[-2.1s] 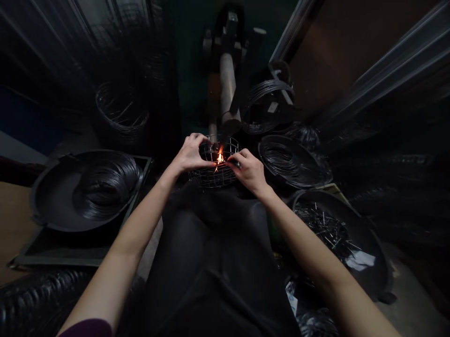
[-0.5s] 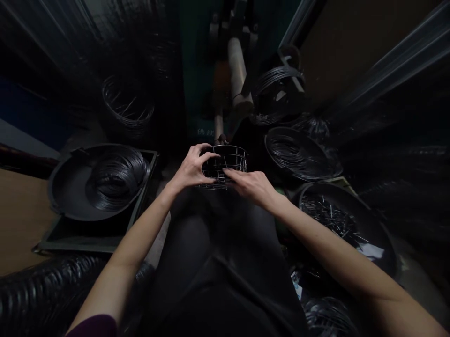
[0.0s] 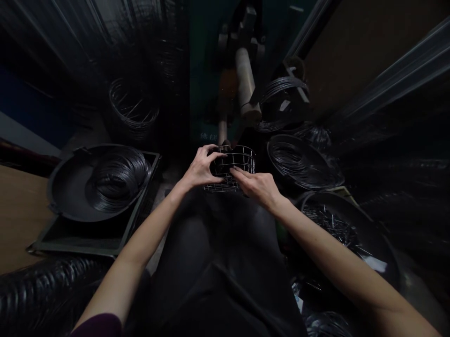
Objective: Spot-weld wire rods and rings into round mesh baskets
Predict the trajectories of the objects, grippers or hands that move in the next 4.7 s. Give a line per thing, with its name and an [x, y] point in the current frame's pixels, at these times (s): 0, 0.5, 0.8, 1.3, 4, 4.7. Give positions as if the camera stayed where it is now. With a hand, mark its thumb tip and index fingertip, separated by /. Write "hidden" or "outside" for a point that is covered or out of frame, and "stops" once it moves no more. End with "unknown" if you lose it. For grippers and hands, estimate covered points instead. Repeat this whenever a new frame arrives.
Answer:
round wire mesh basket: [229, 168] [226, 167] [226, 165] [226, 156] hidden hidden
round wire mesh basket: hidden hidden hidden hidden [218, 239] [223, 218]
left hand: [221, 179]/[225, 157] [222, 173]/[224, 150] [223, 169]/[222, 146] [221, 154]/[220, 132] [148, 250]/[148, 236] [204, 187]/[208, 189]
right hand: [240, 178]/[229, 169] [238, 172]/[228, 164] [241, 164]/[236, 162] [241, 149]/[239, 149] [249, 215]/[247, 214] [295, 83]/[288, 85]

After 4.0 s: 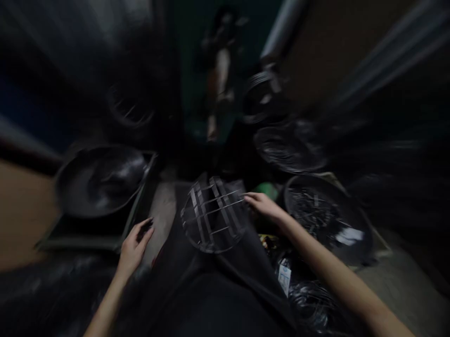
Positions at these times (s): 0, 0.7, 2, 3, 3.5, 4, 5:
round wire mesh basket: [214, 214] [218, 197] [223, 197] stops
large wire ring: hidden [267, 90] [224, 197] hidden hidden hidden hidden
small wire ring: hidden hidden hidden hidden [120, 177] [105, 177] hidden
left hand: [153, 224]/[153, 216] [200, 169]/[204, 173] [205, 189]/[198, 179] [177, 181]/[178, 175] [134, 180]/[132, 179] [98, 178]/[93, 179] [207, 176]/[210, 174]
right hand: [239, 190]/[238, 191] [275, 74]/[270, 76] [229, 176]/[226, 167] unknown

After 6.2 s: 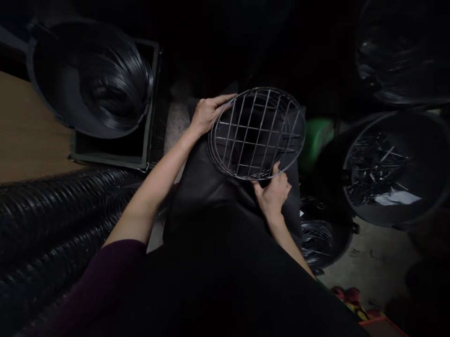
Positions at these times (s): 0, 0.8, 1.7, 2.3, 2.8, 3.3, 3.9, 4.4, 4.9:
round wire mesh basket: [257, 134] [254, 137] [259, 136] [249, 135] [248, 134] [280, 104] [269, 124] [274, 108] [293, 49]
short metal rod: hidden hidden hidden hidden hidden hidden [349, 145] [272, 117] [285, 53]
left hand: [232, 107]/[236, 99] [239, 103]/[245, 91] [230, 106]/[232, 100] [242, 100]/[244, 93] [266, 88]/[268, 75] [252, 122]/[310, 42] [252, 141]/[273, 89] [253, 128]/[277, 82] [261, 81]/[286, 6]
right hand: [251, 177]/[273, 163] [290, 153]/[294, 140] [267, 178]/[284, 158] [252, 177]/[285, 154] [365, 145]/[367, 143] [374, 135]/[376, 129] [351, 148]/[347, 146] [273, 121]/[271, 110] [286, 74]/[276, 62]

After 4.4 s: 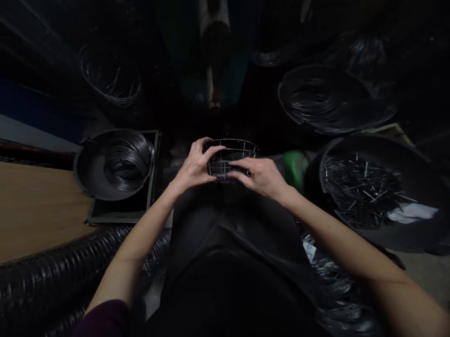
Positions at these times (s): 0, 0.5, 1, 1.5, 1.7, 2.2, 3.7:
round wire mesh basket: [230, 161] [225, 130] [220, 119] [215, 124] [215, 120] [213, 114] [220, 129]
short metal rod: [228, 168] [220, 134] [217, 122] hidden hidden hidden hidden
left hand: [220, 176]/[223, 147] [214, 148]/[211, 117] [209, 137]/[206, 104] [208, 135]/[202, 107] [210, 130]/[202, 102] [208, 116]/[197, 88] [211, 145]/[208, 117]
right hand: [228, 172]/[227, 163] [225, 144]/[217, 138] [221, 133]/[213, 127] [220, 130]/[214, 122] [232, 118]/[234, 119] [227, 102]/[231, 104] [223, 142]/[216, 135]

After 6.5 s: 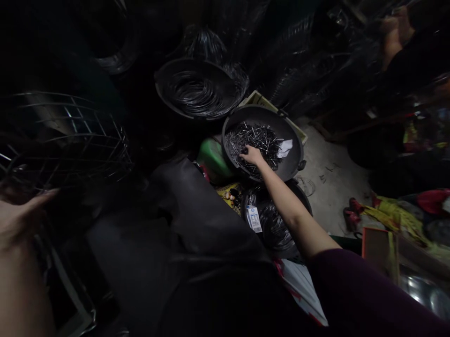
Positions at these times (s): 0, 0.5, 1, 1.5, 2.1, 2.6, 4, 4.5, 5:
round wire mesh basket: [73, 177] [78, 190] [101, 199] [81, 187] [67, 184] [58, 176] [68, 196] [80, 190] [70, 185]
short metal rod: hidden [240, 159] [110, 202] [81, 185] hidden hidden hidden hidden hidden
right hand: [240, 154]/[243, 149] [229, 157]/[226, 156] [111, 207]/[109, 198] [95, 193]/[88, 190] [80, 183]/[74, 175] [67, 158]/[77, 153] [97, 207]/[82, 197] [97, 200]/[91, 194] [76, 188]/[69, 182]

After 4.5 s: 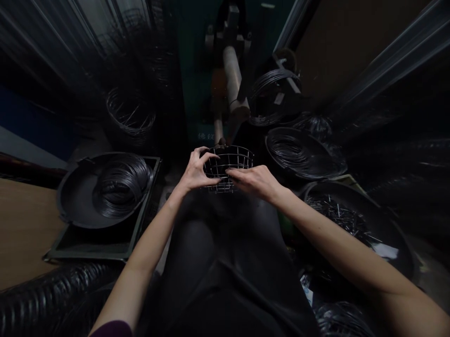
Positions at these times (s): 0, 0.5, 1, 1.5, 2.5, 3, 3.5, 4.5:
round wire mesh basket: [227, 168] [224, 164] [221, 160] [221, 152] [212, 144] [214, 144] [212, 146] [229, 175]
left hand: [218, 180]/[217, 159] [217, 170]/[216, 150] [216, 161]/[212, 135] [217, 151]/[209, 123] [200, 167]/[191, 132] [198, 167]/[193, 136] [197, 169]/[185, 138] [220, 188]/[221, 167]
right hand: [233, 179]/[226, 174] [230, 167]/[224, 162] [233, 157]/[233, 156] [233, 146]/[234, 145] [312, 219]/[316, 220] [309, 220]/[311, 219] [318, 218]/[318, 215] [229, 188]/[224, 177]

